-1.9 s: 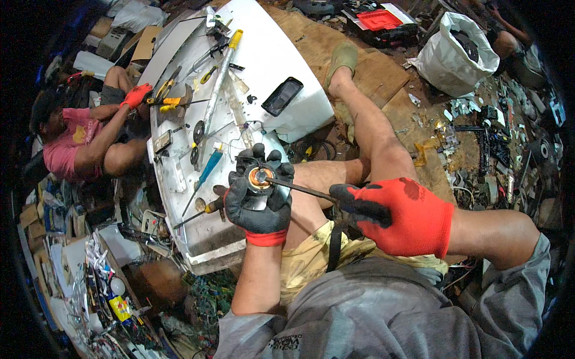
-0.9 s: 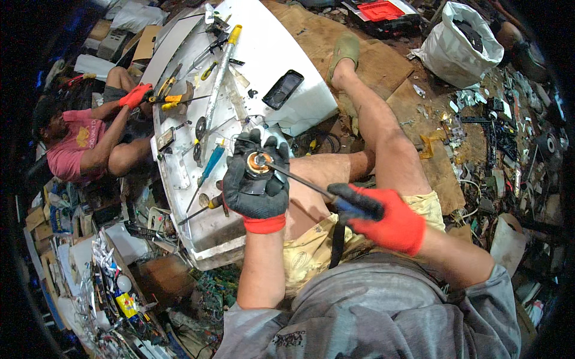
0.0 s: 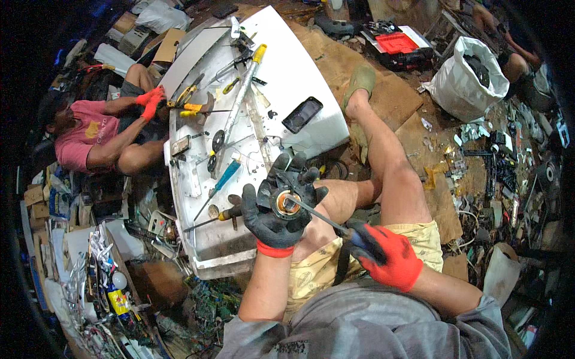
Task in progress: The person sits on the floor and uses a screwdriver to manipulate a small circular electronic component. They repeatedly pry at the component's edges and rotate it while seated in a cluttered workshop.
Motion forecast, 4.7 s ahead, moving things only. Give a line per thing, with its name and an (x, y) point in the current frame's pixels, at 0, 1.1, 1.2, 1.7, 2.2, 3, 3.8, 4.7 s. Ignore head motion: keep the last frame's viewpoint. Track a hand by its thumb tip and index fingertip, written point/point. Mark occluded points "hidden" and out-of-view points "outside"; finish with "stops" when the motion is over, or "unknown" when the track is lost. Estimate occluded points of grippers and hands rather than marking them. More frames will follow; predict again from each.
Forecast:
small black fan with copper motor hub: (287, 203) (288, 209) (290, 206) (256, 210) (208, 279) hidden hidden hidden
long screwdriver with dark blue handle: (338, 227) (377, 209) (379, 210) (374, 201) (382, 195) (375, 199) (228, 217) (224, 218)
left hand: (243, 186)/(283, 155) (244, 190)/(286, 158) (243, 189)/(284, 157) (214, 222)/(236, 181) (188, 285)/(195, 270) (218, 294)/(221, 285) (272, 290)/(266, 285) (327, 315)/(325, 313)
right hand: (363, 264)/(362, 228) (384, 233)/(385, 221) (385, 229)/(384, 222) (384, 217)/(384, 220) (390, 208)/(392, 212) (388, 212)/(385, 209) (253, 229)/(234, 212) (266, 203)/(255, 190)

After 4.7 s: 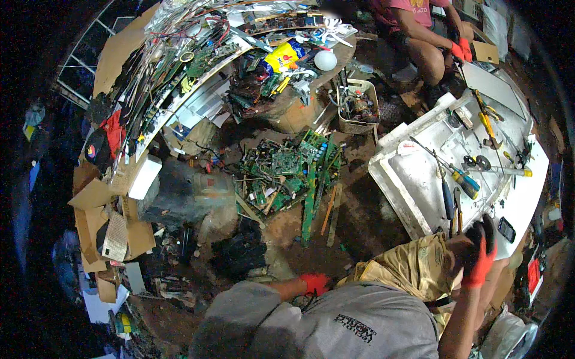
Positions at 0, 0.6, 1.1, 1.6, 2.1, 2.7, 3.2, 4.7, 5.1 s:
left hand: (326, 290)/(324, 286) (383, 240)/(381, 233) outside unknown
right hand: (480, 234)/(482, 219) (467, 354)/(473, 352) outside outside outside (489, 347)/(499, 326) (533, 286)/(536, 274) unknown

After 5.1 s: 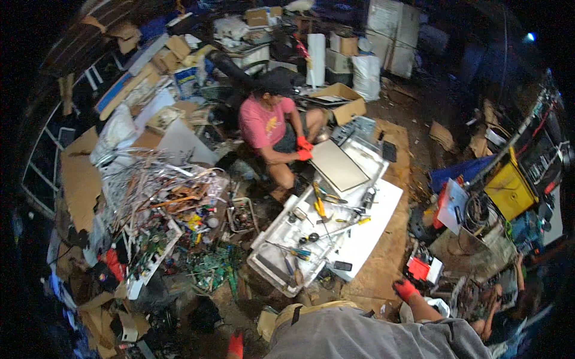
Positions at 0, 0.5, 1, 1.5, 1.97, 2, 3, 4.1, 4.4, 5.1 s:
right hand: (397, 285)/(396, 284) (391, 307)/(391, 308) (391, 278)/(389, 278) (391, 300)/(391, 303) (399, 290)/(400, 291) (398, 291)/(398, 292) (393, 291)/(391, 292) (389, 306)/(389, 307) (394, 306)/(395, 308) (397, 310)/(400, 311)

